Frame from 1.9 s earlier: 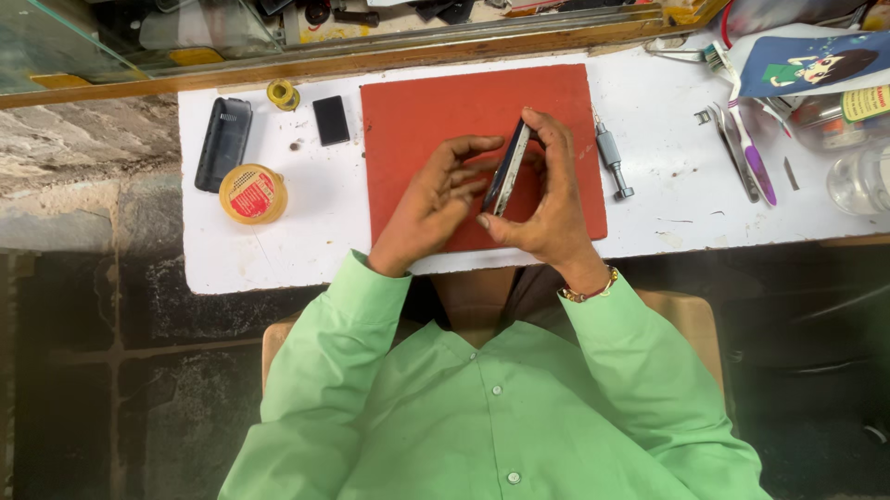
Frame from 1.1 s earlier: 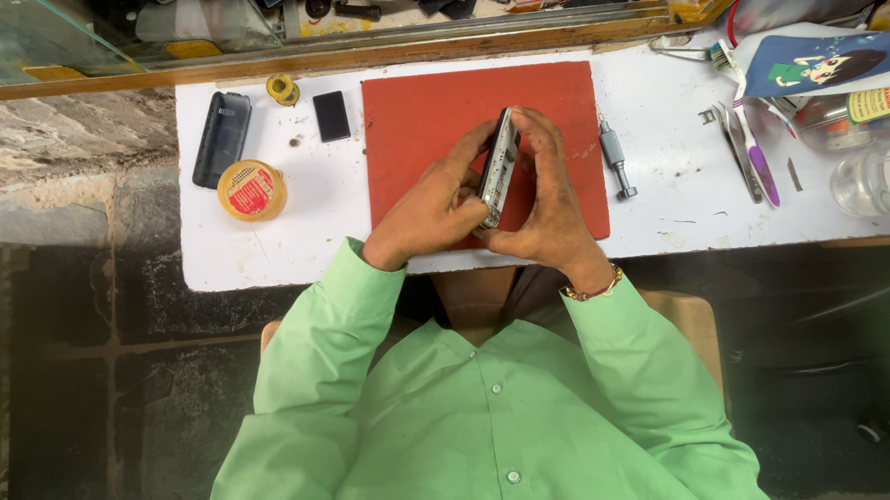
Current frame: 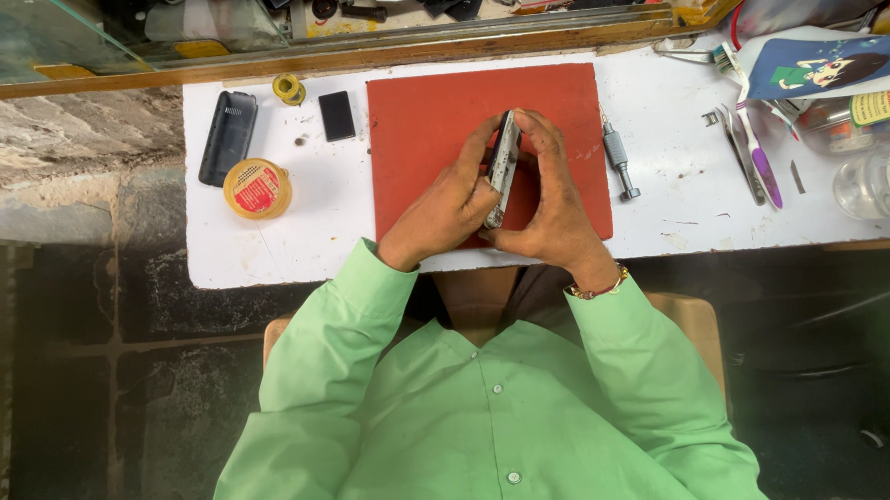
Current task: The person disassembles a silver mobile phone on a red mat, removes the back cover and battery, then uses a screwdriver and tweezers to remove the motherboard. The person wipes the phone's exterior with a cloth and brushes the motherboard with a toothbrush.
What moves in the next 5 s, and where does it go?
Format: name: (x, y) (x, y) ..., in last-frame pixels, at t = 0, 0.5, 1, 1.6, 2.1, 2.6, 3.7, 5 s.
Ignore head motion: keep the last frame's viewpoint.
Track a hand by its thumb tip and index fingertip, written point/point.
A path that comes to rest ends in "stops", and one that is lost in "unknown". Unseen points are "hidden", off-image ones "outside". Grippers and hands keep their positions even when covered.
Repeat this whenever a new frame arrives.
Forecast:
silver mobile phone body: (503, 169) (497, 175) (500, 177) (501, 153) (505, 165) (504, 150) (474, 161) (481, 160)
grey precision screwdriver: (617, 156) (617, 156) (617, 156) (617, 156) (617, 156) (617, 156) (619, 157) (651, 137)
left hand: (487, 187)/(492, 118) (483, 182)/(494, 105) (489, 174)/(496, 112) (506, 162)/(491, 95) (493, 164)/(488, 107) (486, 153)/(490, 92) (471, 133)/(485, 102) (459, 123)/(481, 86)
right hand: (482, 232)/(517, 116) (488, 239)/(509, 122) (494, 238)/(508, 124) (479, 213)/(509, 121) (488, 216)/(520, 121) (479, 219)/(520, 132) (619, 164)/(626, 153) (647, 147)/(662, 139)

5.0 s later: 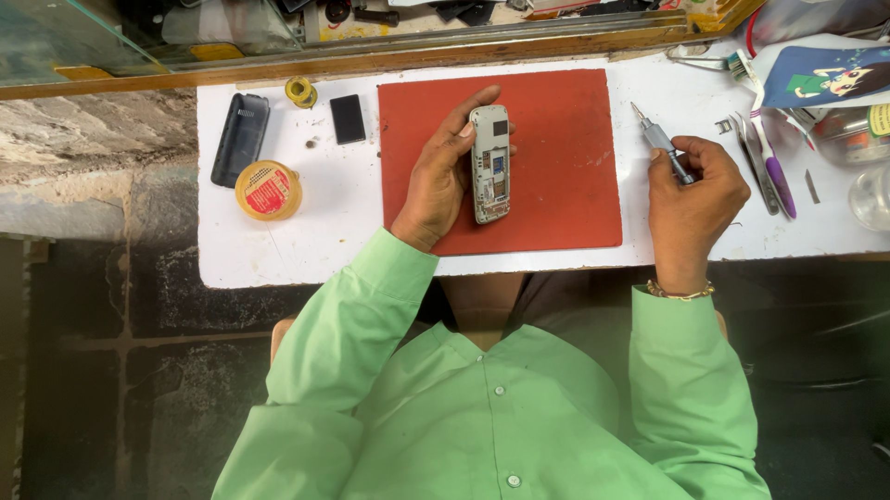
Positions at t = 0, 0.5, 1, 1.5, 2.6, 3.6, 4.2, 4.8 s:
silver mobile phone body: (489, 164) (485, 162) (482, 160) (477, 163) (489, 161) (481, 158) (495, 156) (501, 149)
grey precision screwdriver: (662, 143) (662, 145) (663, 153) (589, 202) (522, 186) (607, 152) (664, 141) (664, 141)
left hand: (468, 127)/(491, 91) (456, 123)/(492, 89) (454, 123)/(486, 90) (441, 131)/(476, 95) (470, 128)/(487, 95) (447, 115)/(479, 88) (482, 119)/(483, 89) (493, 172)/(472, 87)
right hand: (658, 153)/(673, 145) (656, 160)/(673, 145) (658, 162)/(670, 151) (593, 212)/(607, 196) (517, 203)/(532, 195) (605, 163)/(626, 161) (627, 156)/(638, 148) (519, 201)/(517, 164)

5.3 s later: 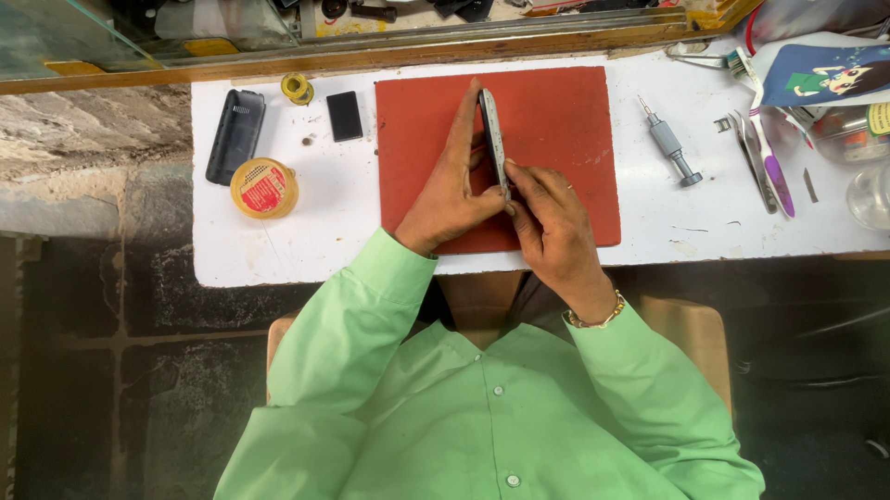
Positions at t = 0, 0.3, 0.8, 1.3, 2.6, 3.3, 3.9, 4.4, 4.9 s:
silver mobile phone body: (495, 147) (510, 144) (507, 146) (509, 146) (523, 153) (523, 152) (534, 164) (518, 149) (521, 159)
black phone front cover with keypad: (488, 144) (503, 144) (500, 146) (502, 146) (511, 153) (511, 153) (520, 164) (505, 149) (484, 138)
left hand: (501, 195)/(471, 80) (501, 200)/(478, 83) (506, 199)/(481, 77) (514, 206)/(489, 81) (524, 220)/(509, 86) (522, 223)/(512, 92) (529, 223)/(519, 99) (524, 203)/(493, 85) (487, 170)/(469, 83)
right hand: (506, 203)/(509, 163) (518, 205)/(514, 164) (512, 208)/(516, 162) (520, 207)/(518, 158) (528, 144)/(518, 98) (527, 148)/(518, 91) (535, 121)/(524, 110) (522, 144)/(519, 113) (538, 148)/(528, 128)

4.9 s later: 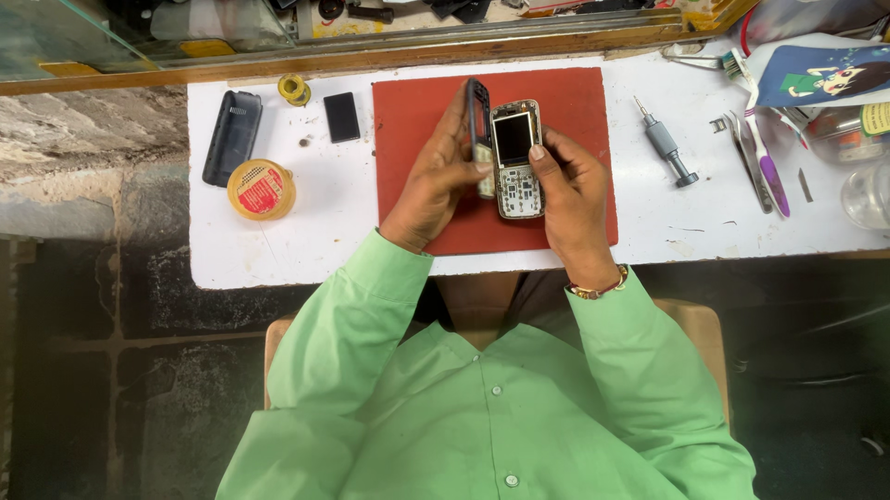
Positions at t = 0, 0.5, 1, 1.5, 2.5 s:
black phone front cover with keypad: (481, 139) (354, 190) (353, 184) (337, 167) (335, 175)
left hand: (485, 171)/(466, 84) (343, 185)/(322, 148) (373, 202)/(331, 176) (362, 191)/(331, 168) (501, 198)/(494, 108)
right hand: (535, 149)/(525, 128) (550, 142)/(543, 119) (547, 145)/(542, 121) (549, 147)/(541, 122) (534, 157)/(522, 141)

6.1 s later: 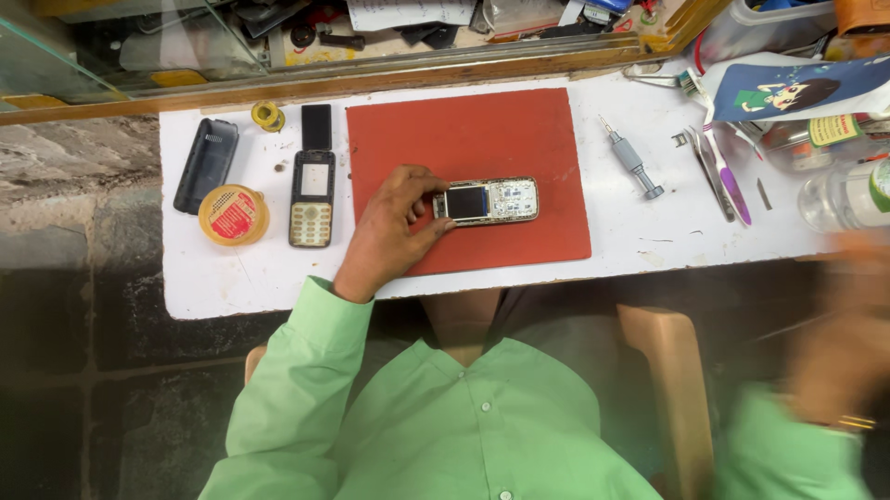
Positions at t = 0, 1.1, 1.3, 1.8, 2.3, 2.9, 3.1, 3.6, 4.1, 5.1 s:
orange cloth: hidden (483, 196) (460, 194) (464, 198) (485, 193) (475, 215) (479, 214) (463, 198) (466, 193) (487, 201)
right hand: (801, 240)/(830, 226) (497, 228)/(480, 197) (478, 226)/(462, 196) (482, 224)/(468, 192) (494, 224)/(481, 188) (486, 248)/(470, 210) (494, 248)/(478, 207) (477, 229)/(460, 193) (481, 224)/(467, 189) (501, 231)/(485, 196)

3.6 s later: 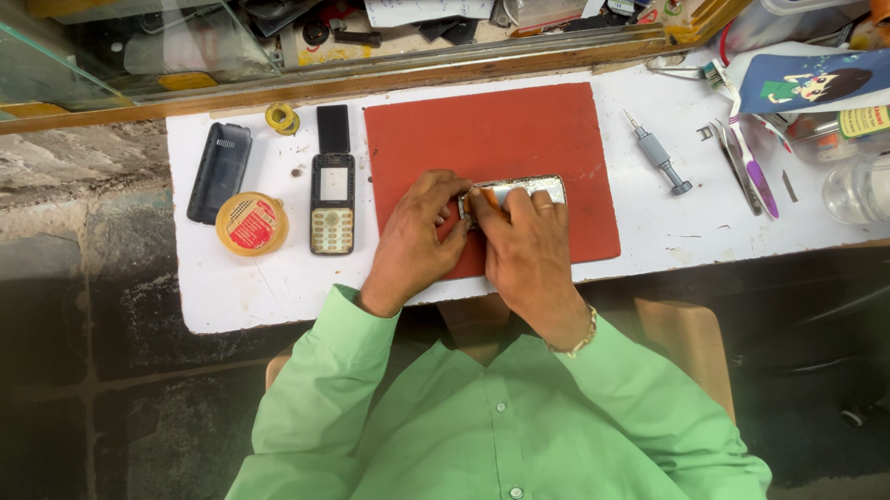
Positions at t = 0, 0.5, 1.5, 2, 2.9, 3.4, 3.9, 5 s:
silver mobile phone body: (513, 197) (513, 198) (512, 201) (512, 198) (512, 201) (507, 198) (500, 193) (471, 185)
orange cloth: (485, 199) (488, 193) (509, 201) (486, 209) (759, 131) stops
left hand: (465, 223)/(470, 184) (468, 226)/(470, 184) (464, 225)/(469, 185) (463, 226)/(468, 185) (485, 235)/(468, 178) (477, 228)/(469, 173) (470, 218)/(460, 158) (435, 145)/(489, 144)
right hand: (494, 228)/(477, 192) (499, 223)/(484, 188) (519, 229)/(502, 194) (499, 240)/(480, 199) (726, 178)/(784, 136) (543, 217)/(560, 171) (513, 228)/(533, 174) (750, 232)/(768, 228)

